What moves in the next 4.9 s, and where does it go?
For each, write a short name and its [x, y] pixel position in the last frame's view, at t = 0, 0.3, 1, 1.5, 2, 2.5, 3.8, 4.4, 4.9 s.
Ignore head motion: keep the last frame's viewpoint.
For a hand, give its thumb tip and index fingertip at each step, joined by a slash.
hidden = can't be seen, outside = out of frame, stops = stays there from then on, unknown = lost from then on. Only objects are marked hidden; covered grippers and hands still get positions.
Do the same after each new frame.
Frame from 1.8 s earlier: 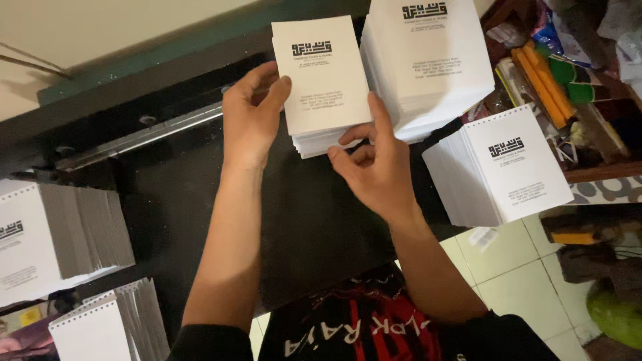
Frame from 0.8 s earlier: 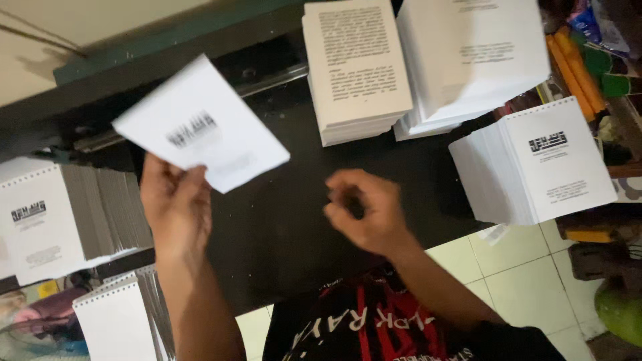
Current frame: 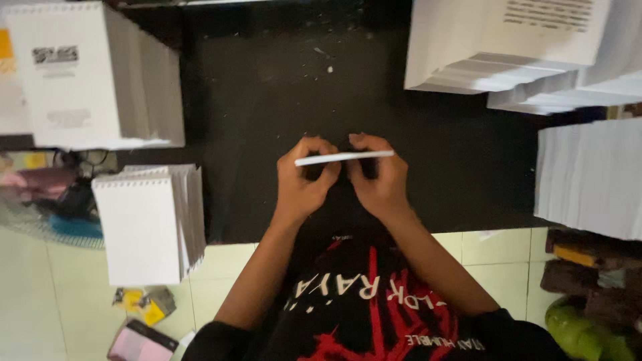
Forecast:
paper bundle with black logo cover: [344, 157] [344, 156] [342, 158] [274, 129] [212, 68] [204, 34] [250, 83] [275, 200] [103, 251]
left hand: [340, 167]/[332, 162] [349, 167]/[338, 164] [338, 168]/[331, 165] [289, 167]/[280, 149] [278, 211]/[257, 194] [276, 208]/[260, 189] [282, 210]/[260, 195] [253, 232]/[279, 182] [162, 262]/[101, 252]
right hand: [351, 162]/[358, 150] [361, 166]/[364, 152] [361, 172]/[362, 160] [313, 171]/[326, 133] [245, 104]/[260, 74] [225, 63]/[245, 31] [274, 115]/[293, 78] [322, 230]/[335, 177] [376, 177]/[373, 170]

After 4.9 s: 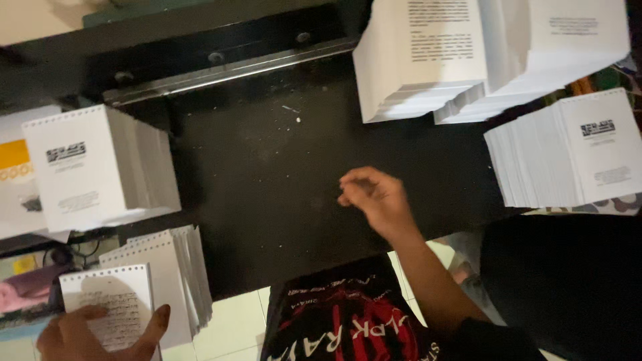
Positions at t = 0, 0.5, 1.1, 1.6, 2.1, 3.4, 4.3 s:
paper bundle with black logo cover: [108, 309] [131, 289] stops
bundle of printed text pages: [441, 35] [441, 35] [430, 20] [418, 24] [422, 25] [296, 174] [320, 196]
right hand: [348, 195]/[345, 189] [472, 129]/[493, 101] [465, 108]/[498, 60] [459, 105]/[493, 54] [451, 105]/[490, 52] [322, 193]/[321, 156] [314, 194]/[314, 187]

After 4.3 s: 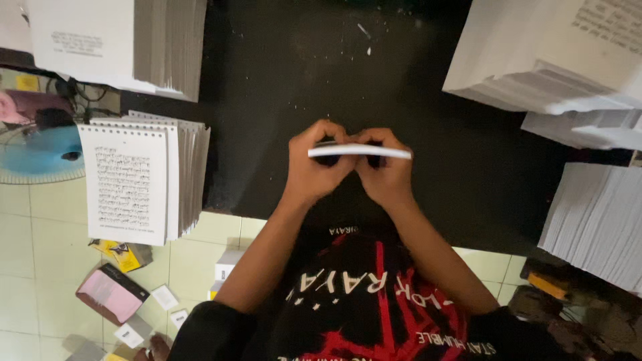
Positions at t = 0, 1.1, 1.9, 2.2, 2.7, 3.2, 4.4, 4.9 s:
bundle of printed text pages: [359, 152] [278, 50] outside outside outside outside [74, 298] [173, 266]
left hand: [356, 154]/[344, 147] [268, 124]/[256, 115] [270, 161]/[250, 137] [261, 155]/[244, 134] [274, 160]/[256, 140] [281, 167]/[264, 148] outside/[54, 283] [185, 344]/[144, 238]
right hand: [356, 150]/[361, 144] [300, 97]/[323, 58] [259, 14]/outside [255, 13]/outside [261, 13]/outside [272, 44]/[302, 13] [283, 219]/[267, 171] [200, 278]/[189, 207]

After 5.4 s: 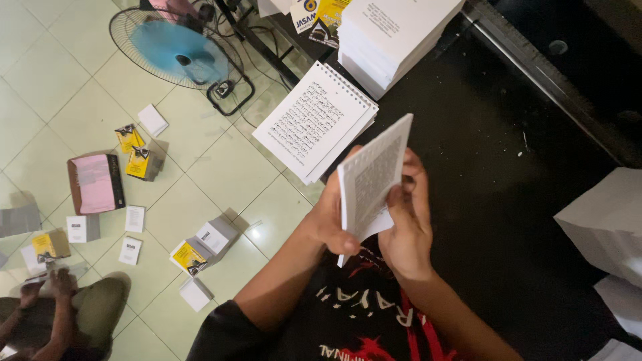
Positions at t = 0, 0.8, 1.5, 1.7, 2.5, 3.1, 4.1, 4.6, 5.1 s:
bundle of printed text pages: [371, 186] [316, 115] [287, 127] stops
bundle of printed text pages: hidden hidden outside outside outside [488, 204] [460, 172] [453, 97] [463, 61]
left hand: [361, 275]/[392, 168] [342, 161]/[307, 109] [419, 193]/[414, 145] [582, 235]/[609, 208] outside [448, 210]/[456, 200] [442, 191]/[447, 176] [400, 191]/[391, 169] [411, 190]/[402, 167]
right hand: [398, 199]/[403, 169] [437, 190]/[432, 179] [438, 230]/[437, 218] [608, 323]/[617, 315] outside [468, 220]/[498, 203] [454, 218]/[493, 200] [447, 130]/[478, 126] [458, 80]/[489, 80]

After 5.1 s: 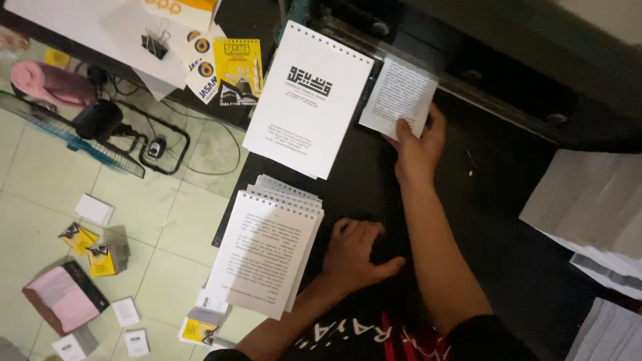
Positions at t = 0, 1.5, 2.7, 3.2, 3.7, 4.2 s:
bundle of printed text pages: [399, 98] [443, 237] [260, 263] [244, 281] stops
left hand: [403, 265]/[383, 237] [400, 286]/[415, 252] [311, 318]/[245, 289] outside/[542, 333] outside outside
right hand: [403, 123]/[431, 111] [459, 288]/[493, 252] [398, 273]/[395, 258] outside outside outside

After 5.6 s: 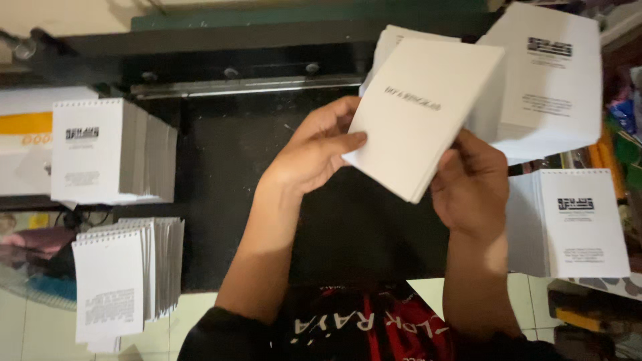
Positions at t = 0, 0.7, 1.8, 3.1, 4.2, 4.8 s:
paper bundle titled DO'A RINGKAS: [421, 115] [411, 116] [282, 183] [260, 177] [204, 115] [204, 116]
left hand: [366, 140]/[376, 109] [351, 158]/[363, 124] [275, 200]/[267, 186] [268, 206]/[263, 197] [227, 228]/[211, 215] [225, 223]/[210, 214]
right hand: [445, 157]/[437, 129] [439, 166]/[451, 116] [295, 197]/[295, 182] [285, 209]/[300, 177] [221, 138]/[239, 115] [220, 139]/[234, 116]

